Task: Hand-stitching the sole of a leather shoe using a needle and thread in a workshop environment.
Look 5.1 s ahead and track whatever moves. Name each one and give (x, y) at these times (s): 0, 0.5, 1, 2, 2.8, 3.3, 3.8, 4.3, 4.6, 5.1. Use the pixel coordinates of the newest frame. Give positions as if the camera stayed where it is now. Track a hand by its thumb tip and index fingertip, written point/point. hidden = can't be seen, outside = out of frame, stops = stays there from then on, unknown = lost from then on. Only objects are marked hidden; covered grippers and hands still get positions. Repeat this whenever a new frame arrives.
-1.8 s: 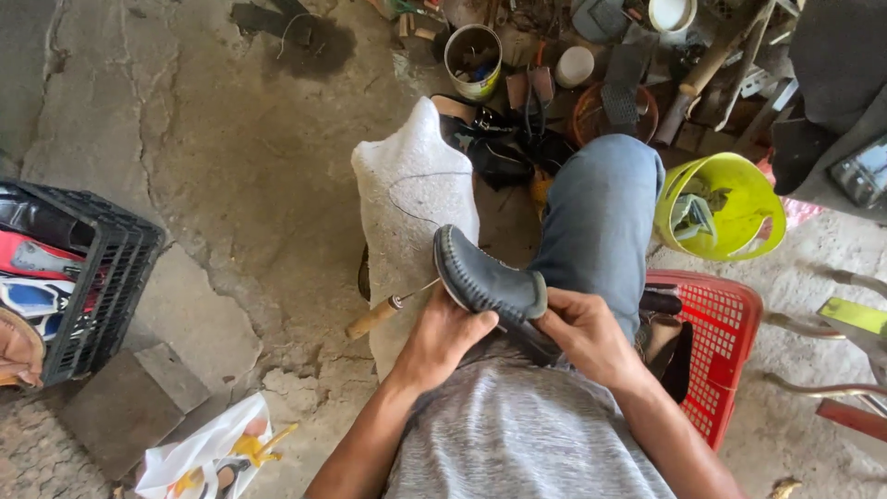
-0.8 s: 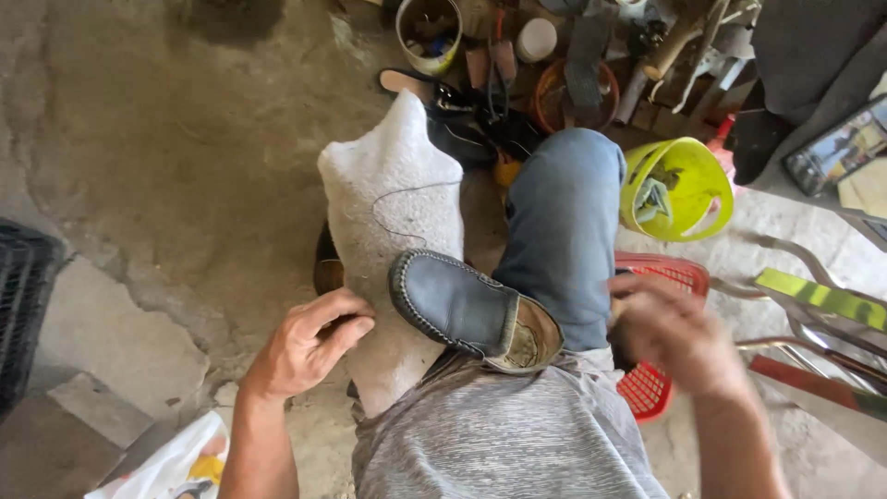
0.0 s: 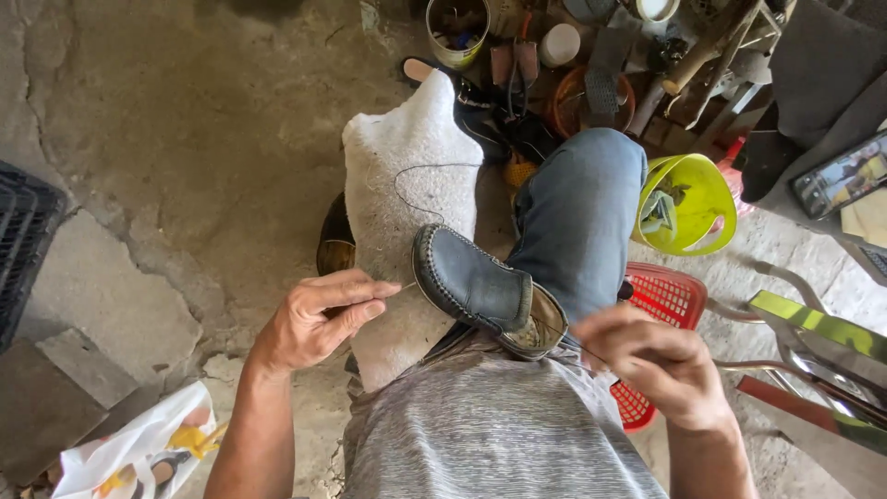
dark leather loafer: (485, 291) (473, 291) (465, 276) (468, 273) (467, 272) (488, 276) (473, 275) (475, 274) (477, 274) (501, 276)
wooden-handled stitching awl: (353, 304) (348, 300) (347, 288) (355, 270) (365, 275) (404, 270) (392, 269) (406, 268) (414, 267) (428, 265)
left hand: (377, 312)/(395, 289) (374, 309)/(390, 289) (370, 298)/(393, 276) (386, 280)/(405, 271) (399, 278)/(407, 276) (410, 274)/(416, 267) (402, 275)/(405, 271) (398, 271)/(368, 291) (397, 284)/(413, 280) (439, 281)/(432, 272)
right hand: (615, 362)/(597, 359) (532, 305)/(509, 306) (478, 275)/(458, 266) (472, 283)/(445, 265) (475, 287)/(448, 264) (523, 286)/(507, 300) (501, 266)/(459, 257) (492, 280)/(454, 260) (489, 282)/(468, 262) (530, 270)/(514, 277)

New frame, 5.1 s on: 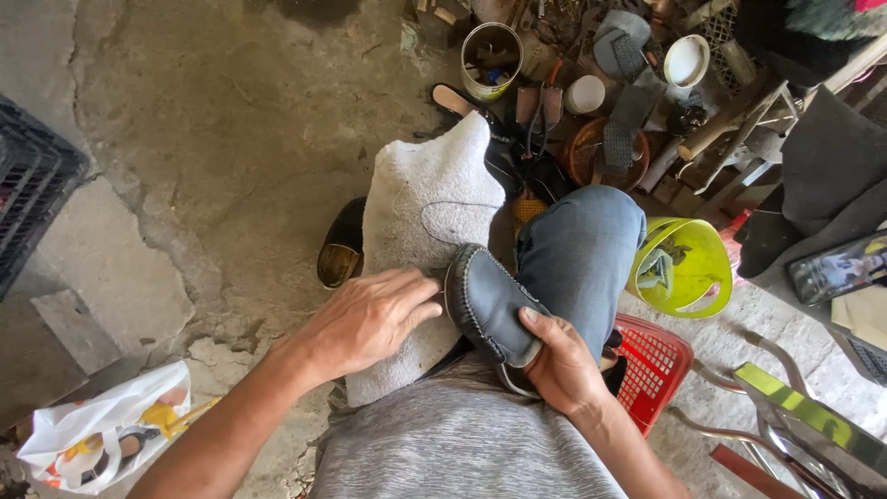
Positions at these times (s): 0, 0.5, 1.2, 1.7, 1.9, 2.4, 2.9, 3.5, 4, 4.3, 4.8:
dark leather loafer: (495, 313) (493, 307) (493, 306) (494, 307) (492, 304) (493, 299) (504, 307) (471, 285) (488, 286) (494, 310) (517, 301)
wooden-handled stitching awl: (427, 295) (396, 285) (379, 285) (408, 284) (409, 279) (354, 268) (357, 295) (388, 292) (231, 428) (205, 427) (245, 282)
black stitching thread: (423, 215) (423, 215) (423, 215) (423, 215) (423, 215) (412, 264) (423, 262) (428, 262) (424, 328) (427, 313) (449, 252)
left hand: (435, 312)/(429, 302) (432, 301)/(376, 301) (382, 293)/(390, 293) (432, 293)/(414, 290) (439, 290)/(404, 294) (404, 284)/(343, 287) (403, 305)/(359, 311) (424, 274)/(425, 261) (295, 394)/(255, 433) (271, 380)/(244, 427) (293, 247)/(284, 253)
right hand: (524, 315)/(507, 318) (527, 308)/(507, 303) (523, 303)/(509, 317) (523, 303)/(510, 316) (522, 301)/(509, 313) (532, 299)/(510, 308) (588, 370)/(565, 366) (441, 305)/(452, 239) (458, 287)/(473, 233) (463, 293)/(485, 227) (589, 365)/(564, 342)

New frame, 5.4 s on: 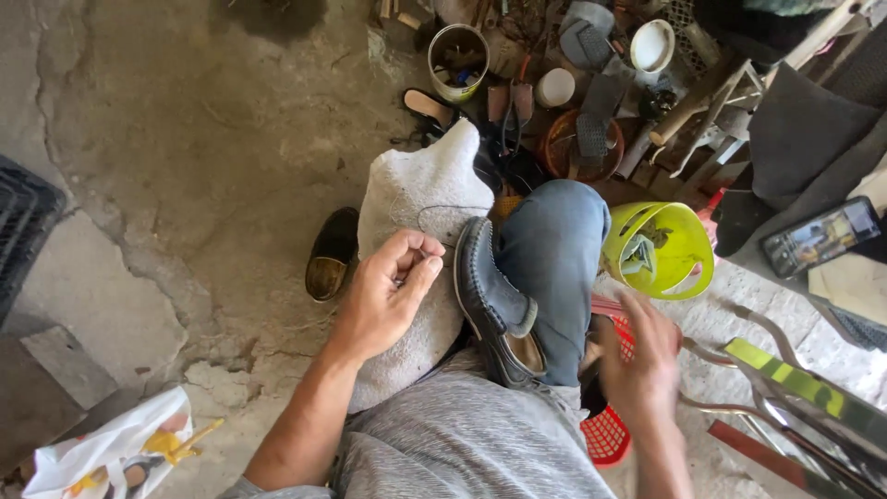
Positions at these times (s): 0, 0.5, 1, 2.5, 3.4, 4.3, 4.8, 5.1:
dark leather loafer: (496, 302) (491, 311) (532, 325) (540, 317) (510, 309) (514, 311) (514, 313) (515, 306)
wooden-handled stitching awl: (399, 277) (423, 309) (490, 278) (474, 289) (393, 282) (454, 285) (480, 271) (472, 269)
black stitching thread: (438, 236) (435, 238) (494, 245) (499, 260) (442, 241) (384, 266) (382, 276) (378, 264)
left hand: (436, 266)/(442, 257) (442, 286)/(436, 293) (527, 263)/(533, 246) (505, 292)/(505, 295) (434, 269)/(419, 227) (462, 268)/(478, 264) (491, 259)/(506, 253) (483, 256)/(491, 250)
right hand: (598, 328)/(613, 296) (451, 307)/(463, 233) (537, 310)/(559, 222) (541, 300)/(559, 199) (549, 346)/(539, 337) (555, 344)/(556, 323) (555, 363)/(550, 339) (566, 377)/(547, 349)

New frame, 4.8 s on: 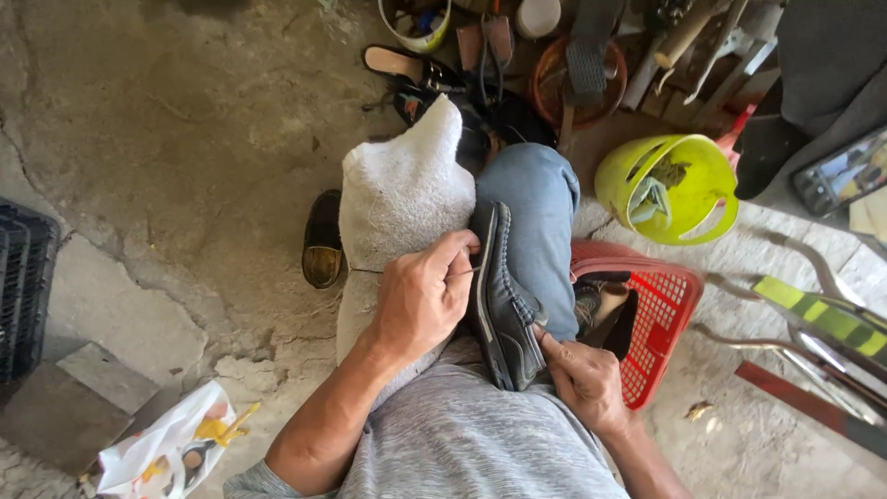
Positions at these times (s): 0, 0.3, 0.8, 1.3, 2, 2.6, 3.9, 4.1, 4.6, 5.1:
dark leather loafer: (506, 298) (502, 293) (484, 271) (544, 326) (533, 355) (538, 350) (505, 316) (467, 303) (442, 319) (442, 319)
wooden-handled stitching awl: (449, 276) (439, 276) (426, 290) (483, 345) (519, 293) (494, 295) (442, 280) (385, 303) (326, 357) (315, 375)
black stitching thread: (367, 270) (360, 268) (354, 271) (431, 241) stops
left hand: (461, 260)/(475, 252) (448, 262)/(459, 251) (443, 277)/(454, 260) (511, 310)/(522, 291) (502, 311)/(546, 283) (477, 311)/(530, 279) (446, 279)/(478, 254) (393, 312)/(419, 284) (343, 361)/(363, 333) (339, 369)/(365, 350)
right hand: (551, 351)/(541, 329) (558, 372)/(536, 345) (483, 327)/(471, 294) (526, 334)/(528, 295) (537, 338)/(523, 297) (583, 393)/(543, 327) (525, 369)/(504, 302) (529, 399)/(494, 320) (609, 315)/(612, 303) (558, 408)/(546, 402)

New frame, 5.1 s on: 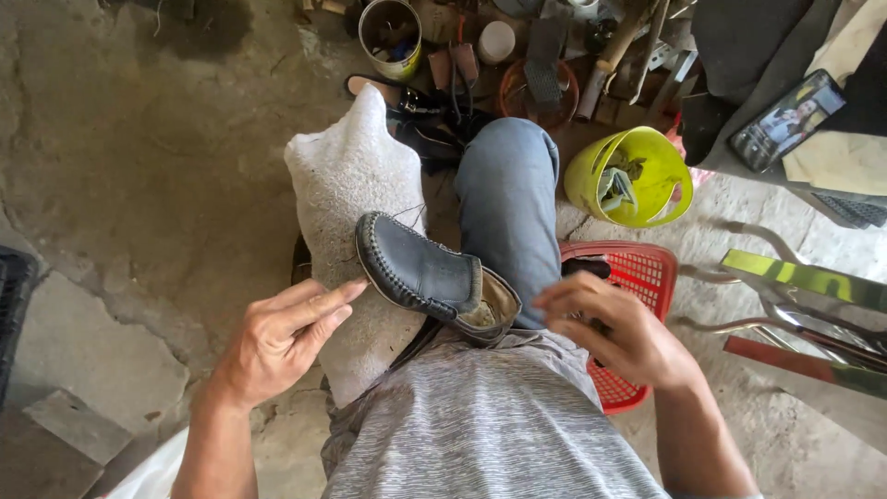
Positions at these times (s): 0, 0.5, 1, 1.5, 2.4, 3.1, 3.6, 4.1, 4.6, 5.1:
dark leather loafer: (435, 277) (429, 272) (398, 277) (394, 268) (370, 294) (399, 266) (422, 244) (426, 246) (447, 251) (420, 235)
wooden-handled stitching awl: (316, 316) (317, 311) hidden hidden hidden hidden (361, 248) (337, 249) (308, 257) (280, 280)
black stitching thread: (410, 212) (410, 212) (410, 212) (410, 212) (410, 212) (410, 212) (410, 212) (389, 232) (367, 253) (360, 245)
left hand: (340, 313)/(365, 288) (341, 318)/(359, 285) (314, 311)/(327, 289) (298, 302)/(325, 283) (285, 298)/(322, 279) (300, 294)/(326, 280) (350, 254)/(361, 249) (382, 256)/(315, 269) (333, 268)/(292, 279) (318, 267)/(320, 280)
right hand: (555, 326)/(543, 326) (474, 300)/(465, 309) (430, 300)/(457, 306) (449, 266)/(473, 274) (478, 269)/(494, 276) (451, 282)/(472, 295) (455, 279)/(481, 295) (461, 276)/(476, 300) (498, 293)/(491, 300) (440, 268)/(441, 211)

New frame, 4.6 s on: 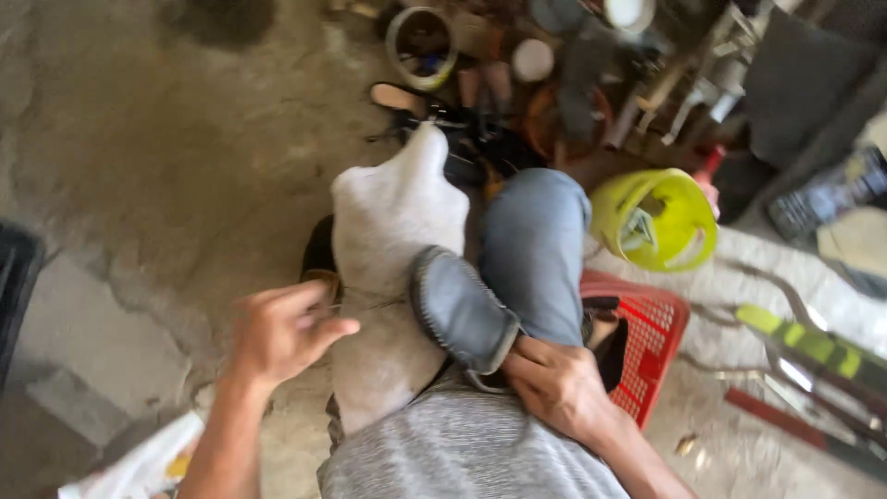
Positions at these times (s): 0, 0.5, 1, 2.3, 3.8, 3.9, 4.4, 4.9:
dark leather loafer: (464, 313) (443, 319) (492, 355) (517, 328) (546, 334) (547, 333) (537, 327) (523, 332)
wooden-handled stitching awl: (322, 308) (292, 332) (370, 388) (297, 403) (495, 328) (503, 322) (510, 300) (237, 391)
black stitching thread: (381, 302) (377, 302) (429, 330) (450, 302) (383, 292) (383, 292) (383, 292) (401, 297)
left hand: (347, 325)/(303, 326) (332, 324)/(332, 331) (420, 386)/(421, 384) (353, 396)/(355, 412) (519, 299)/(523, 274) (524, 291)/(530, 266) (527, 273)/(531, 262) (266, 392)/(291, 383)
right hand: (513, 365)/(504, 371) (460, 352)/(469, 301) (459, 340)/(455, 241) (554, 358)/(548, 330) (573, 375)/(561, 341) (574, 378)/(562, 343) (557, 376)/(546, 335) (554, 355)/(541, 357)

